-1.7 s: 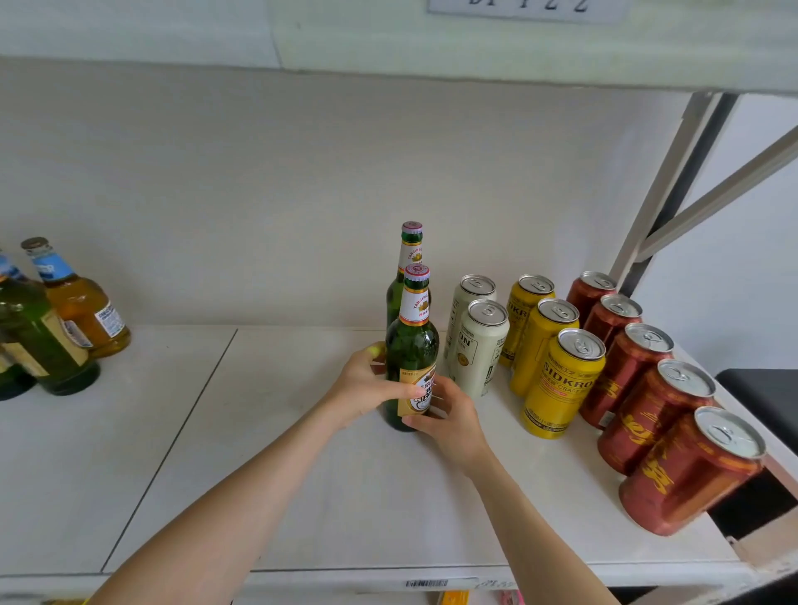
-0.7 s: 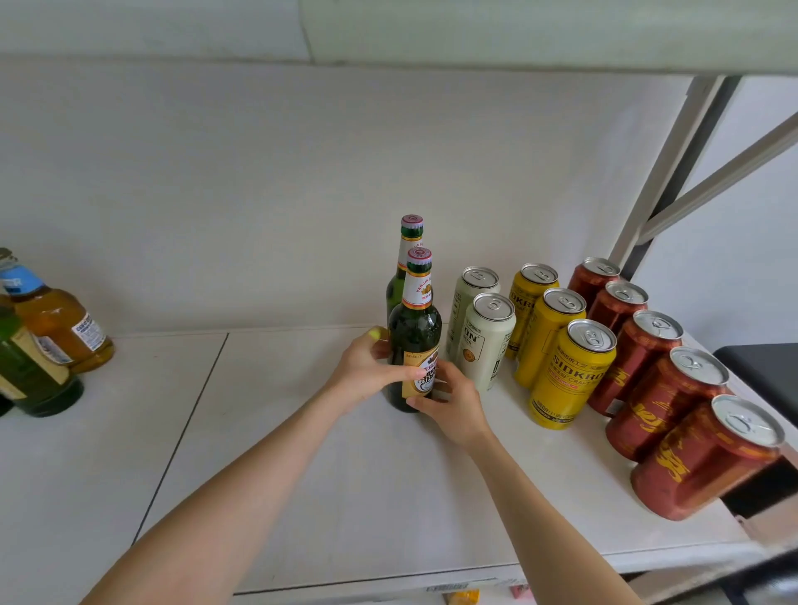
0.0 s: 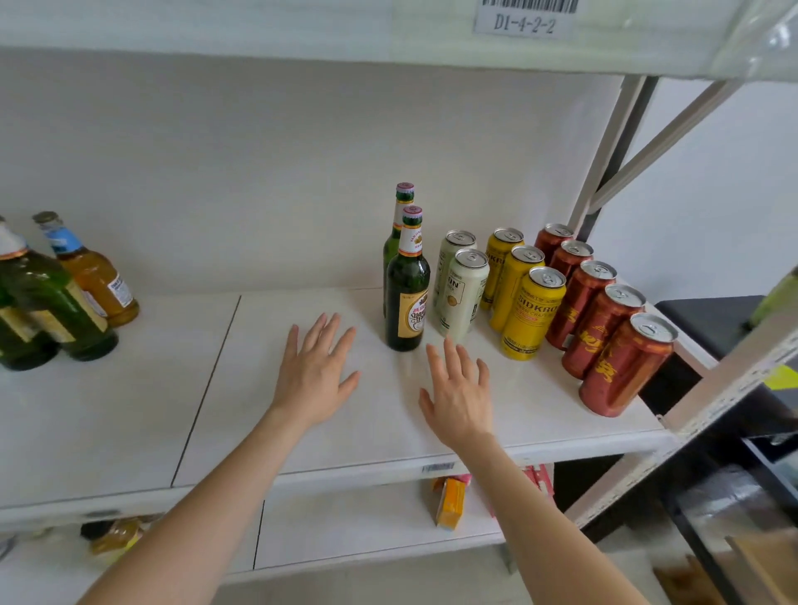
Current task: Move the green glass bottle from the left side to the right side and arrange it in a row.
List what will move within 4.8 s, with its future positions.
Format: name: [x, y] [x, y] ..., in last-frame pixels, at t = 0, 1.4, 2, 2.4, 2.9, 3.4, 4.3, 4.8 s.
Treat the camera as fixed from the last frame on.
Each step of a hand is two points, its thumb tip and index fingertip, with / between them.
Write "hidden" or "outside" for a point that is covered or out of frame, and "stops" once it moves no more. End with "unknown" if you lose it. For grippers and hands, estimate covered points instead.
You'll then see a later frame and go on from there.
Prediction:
green glass beer bottle: [12, 327] [12, 327] [12, 327] [12, 327] [13, 302] [4, 306] outside [20, 392]
green glass beer bottle: [52, 297] [52, 297] [52, 297] [52, 297] [49, 295] [47, 301] [15, 328] [53, 390]
left hand: [357, 367]/[349, 324] outside outside outside outside outside outside outside
right hand: [421, 390]/[434, 346] [87, 541]/[121, 464] [43, 432]/[88, 374] [34, 358]/[78, 310] [30, 327]/[76, 299] [43, 339]/[68, 303] [36, 356]/[58, 333] [81, 418]/[107, 387]

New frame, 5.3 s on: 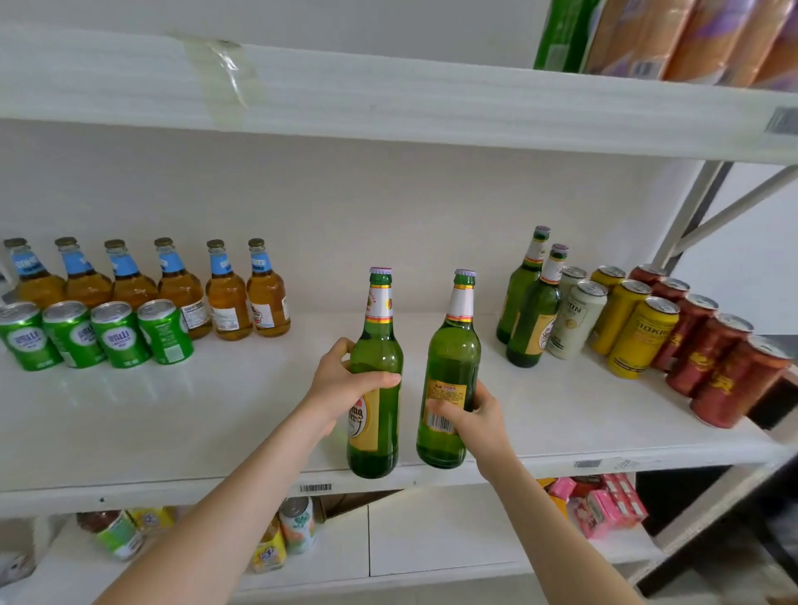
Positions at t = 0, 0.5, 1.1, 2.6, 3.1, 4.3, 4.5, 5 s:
green glass beer bottle: [374, 384] [464, 360] [520, 354] [521, 352] [556, 378] [559, 360] stops
green glass beer bottle: [450, 378] [537, 353] [568, 339] [545, 328] stops
left hand: [397, 375]/[372, 356] [488, 355]/[459, 337] [548, 354]/[510, 337] [546, 363]/[514, 343] [590, 391]/[546, 370] [598, 370]/[553, 365] [598, 370]/[550, 365] [573, 373]/[541, 357]
right hand: [429, 403]/[443, 381] [513, 379]/[524, 360] [546, 369]/[554, 344] [544, 406]/[555, 387] [560, 430]/[558, 393] [562, 407]/[564, 374] [560, 406]/[564, 373] [566, 407]/[577, 376]

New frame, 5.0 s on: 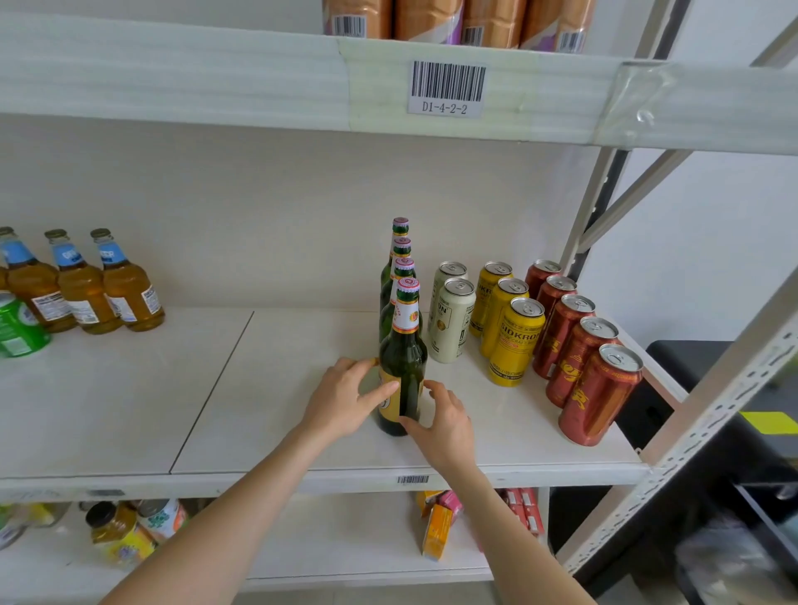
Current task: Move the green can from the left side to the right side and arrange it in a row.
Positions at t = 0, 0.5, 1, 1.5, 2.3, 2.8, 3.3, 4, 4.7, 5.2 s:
green can: [15, 324] [15, 324] [15, 324] [15, 324] [15, 324] [15, 324] [14, 324] [2, 330] outside outside
left hand: [394, 380]/[379, 361] [322, 449]/[313, 401] [215, 481]/[213, 423] [71, 492]/[79, 429] outside outside outside outside outside outside
right hand: [400, 416]/[424, 382] [389, 459]/[410, 404] [294, 478]/[318, 418] [151, 487]/[183, 428] [3, 417]/[43, 370] outside/[11, 338] outside/[44, 307] outside/[28, 306] outside outside

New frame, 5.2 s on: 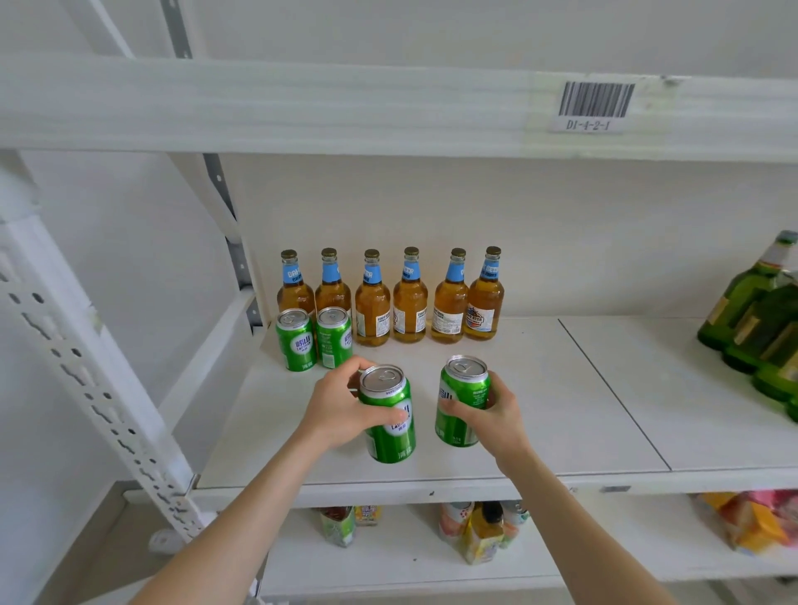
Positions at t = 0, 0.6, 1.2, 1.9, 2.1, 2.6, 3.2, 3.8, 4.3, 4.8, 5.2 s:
green can: [463, 400] [579, 429] [726, 441] [761, 381] [748, 370] [695, 340] [679, 328] [675, 322] stops
green can: [388, 413] [501, 456] [654, 456] [721, 394] [721, 383] [686, 346] [664, 337] [676, 338] [721, 358] [720, 352] [711, 347]
left hand: [405, 413]/[384, 378] [532, 460]/[492, 412] [692, 462]/[642, 415] [746, 399]/[709, 367] [745, 389]/[708, 359] [705, 353]/[680, 327] [679, 344]/[658, 318] [690, 333]/[662, 320] [748, 350]/[718, 333] [734, 349]/[701, 340] [723, 342]/[693, 337]
right hand: [440, 405]/[461, 375] [554, 433]/[571, 402] [704, 444]/[717, 415] [746, 384]/[752, 361] [738, 372]/[740, 350] [686, 339]/[694, 323] [668, 330]/[680, 312] [695, 362]/[705, 340] [712, 389]/[716, 358] [713, 376]/[723, 349] [704, 370]/[712, 344]

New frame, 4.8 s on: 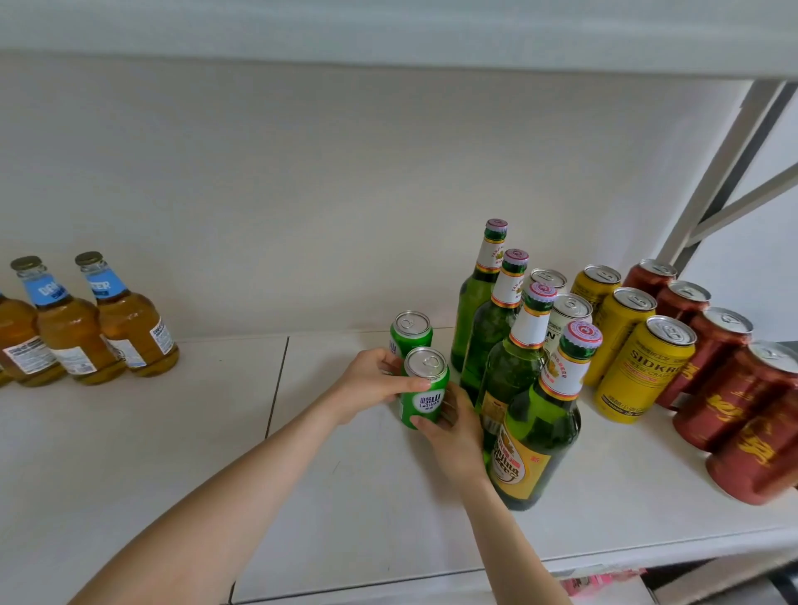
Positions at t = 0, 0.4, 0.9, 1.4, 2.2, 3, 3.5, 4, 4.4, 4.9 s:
left hand: [427, 386]/[408, 370] [421, 375]/[401, 365] [410, 367]/[399, 367] [322, 436]/[313, 394] [91, 580]/[100, 503] outside outside outside outside outside
right hand: [414, 420]/[432, 382] [410, 410]/[428, 373] [413, 410]/[438, 380] [395, 466]/[421, 411] [243, 559]/[270, 481] outside/[21, 470] outside outside outside outside

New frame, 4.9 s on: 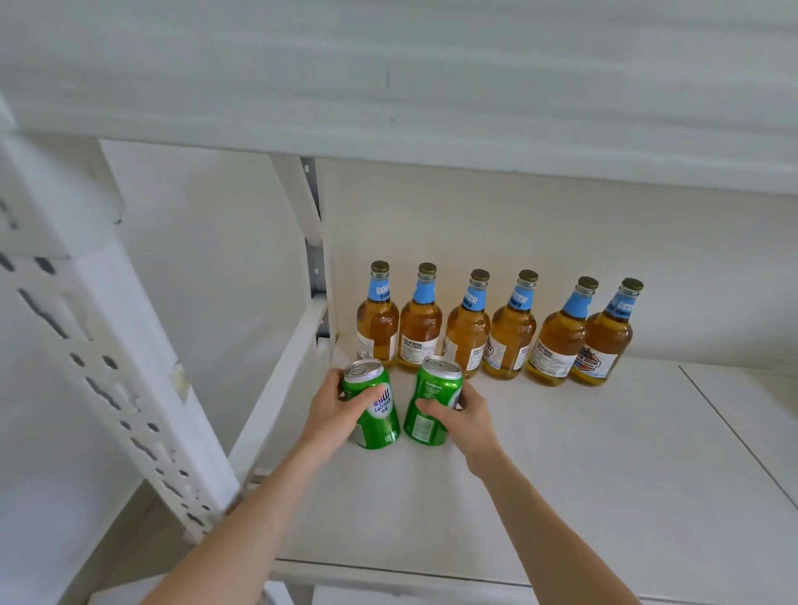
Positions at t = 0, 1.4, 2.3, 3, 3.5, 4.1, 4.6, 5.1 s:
green can: [433, 400] outside outside outside outside outside outside outside
green can: [372, 403] [565, 580] outside outside outside outside outside outside
left hand: [383, 384]/[363, 374] [584, 542]/[548, 523] outside/[779, 497] outside outside outside outside outside
right hand: [417, 403]/[436, 379] [655, 574]/[663, 546] outside outside outside outside outside outside

